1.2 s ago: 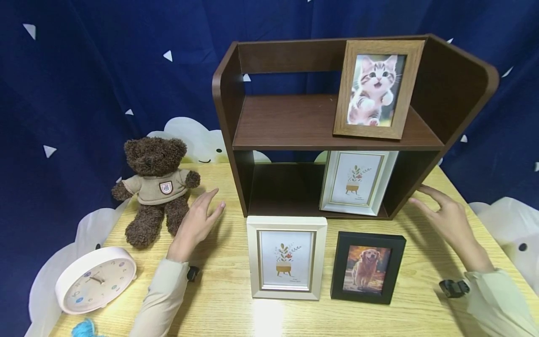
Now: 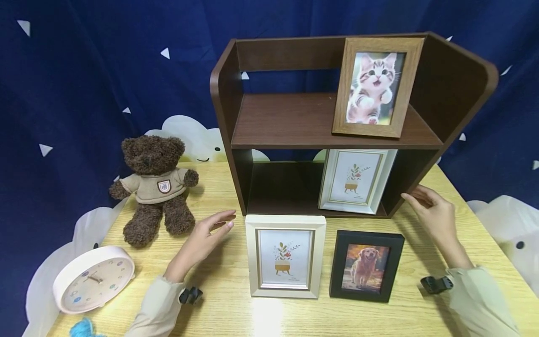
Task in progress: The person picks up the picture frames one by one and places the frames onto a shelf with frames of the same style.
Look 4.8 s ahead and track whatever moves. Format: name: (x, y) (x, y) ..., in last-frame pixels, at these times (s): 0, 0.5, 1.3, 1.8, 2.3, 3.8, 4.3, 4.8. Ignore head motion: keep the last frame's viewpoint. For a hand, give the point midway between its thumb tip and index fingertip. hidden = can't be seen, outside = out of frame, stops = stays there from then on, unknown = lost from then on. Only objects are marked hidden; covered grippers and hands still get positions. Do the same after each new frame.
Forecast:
cream picture frame with flower print: (285, 257) (285, 257) (285, 257) (284, 257) (284, 257) (284, 255) (277, 239) (276, 222)
left hand: (236, 217) (245, 235) (256, 255) (257, 257) (257, 256) (254, 252) (248, 238) (248, 222)

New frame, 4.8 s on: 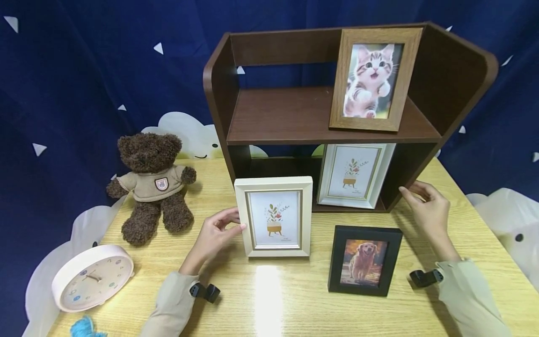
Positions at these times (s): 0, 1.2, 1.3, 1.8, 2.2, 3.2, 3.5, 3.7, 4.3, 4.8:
cream picture frame with flower print: (275, 218) (280, 195) (280, 193) (282, 186) (283, 184) (286, 179) (286, 178) stops
left hand: (246, 219) (254, 195) (254, 194) (257, 188) (259, 185) (261, 178) (261, 176) stops

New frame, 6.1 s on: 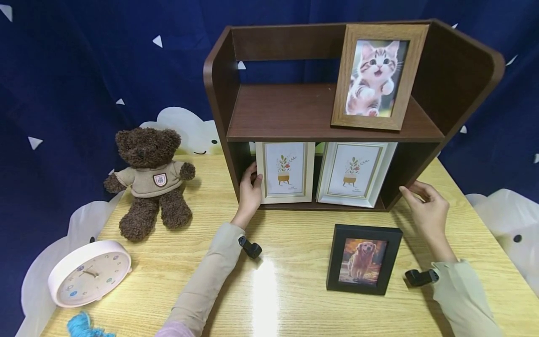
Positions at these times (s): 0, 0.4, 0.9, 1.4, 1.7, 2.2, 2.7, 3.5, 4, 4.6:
left hand: (261, 168) (260, 170) (264, 176) (292, 199) (308, 218) (322, 239) (331, 252) (336, 259) stops

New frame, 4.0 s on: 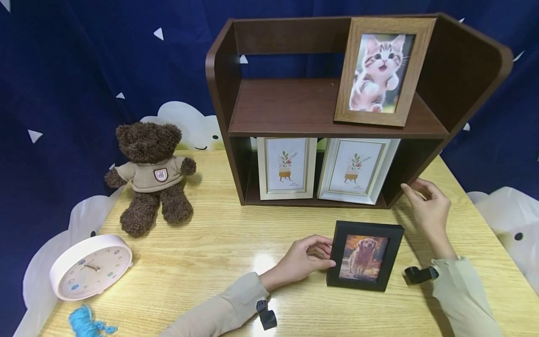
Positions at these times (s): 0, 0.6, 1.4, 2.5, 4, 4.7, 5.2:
black picture frame with dog photo: (364, 256) (363, 258) (359, 259) (340, 235) (314, 180) (302, 139) (298, 115)
left hand: (336, 254) (336, 256) (332, 257) (308, 234) (274, 183) (263, 147) (259, 125)

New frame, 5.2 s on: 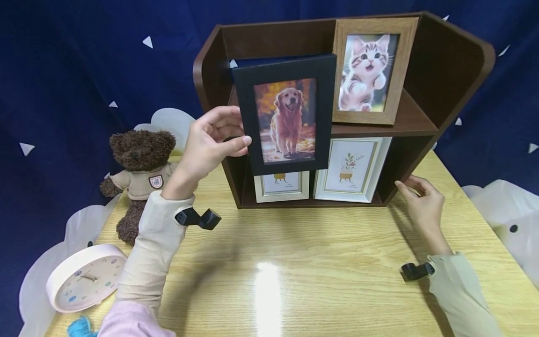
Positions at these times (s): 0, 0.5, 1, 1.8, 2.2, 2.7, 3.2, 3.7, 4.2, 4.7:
black picture frame with dog photo: (286, 118) (284, 95) (283, 80) (285, 78) (285, 76) stops
left hand: (249, 129) (249, 107) (251, 93) (252, 85) (252, 81) stops

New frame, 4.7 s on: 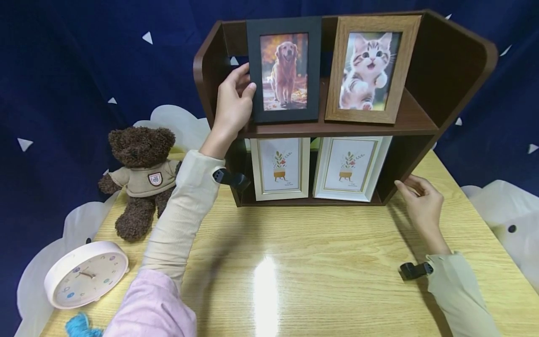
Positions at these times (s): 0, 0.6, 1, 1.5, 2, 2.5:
left hand: (255, 73) (253, 78) (252, 86) (246, 114) (253, 158) (255, 194)

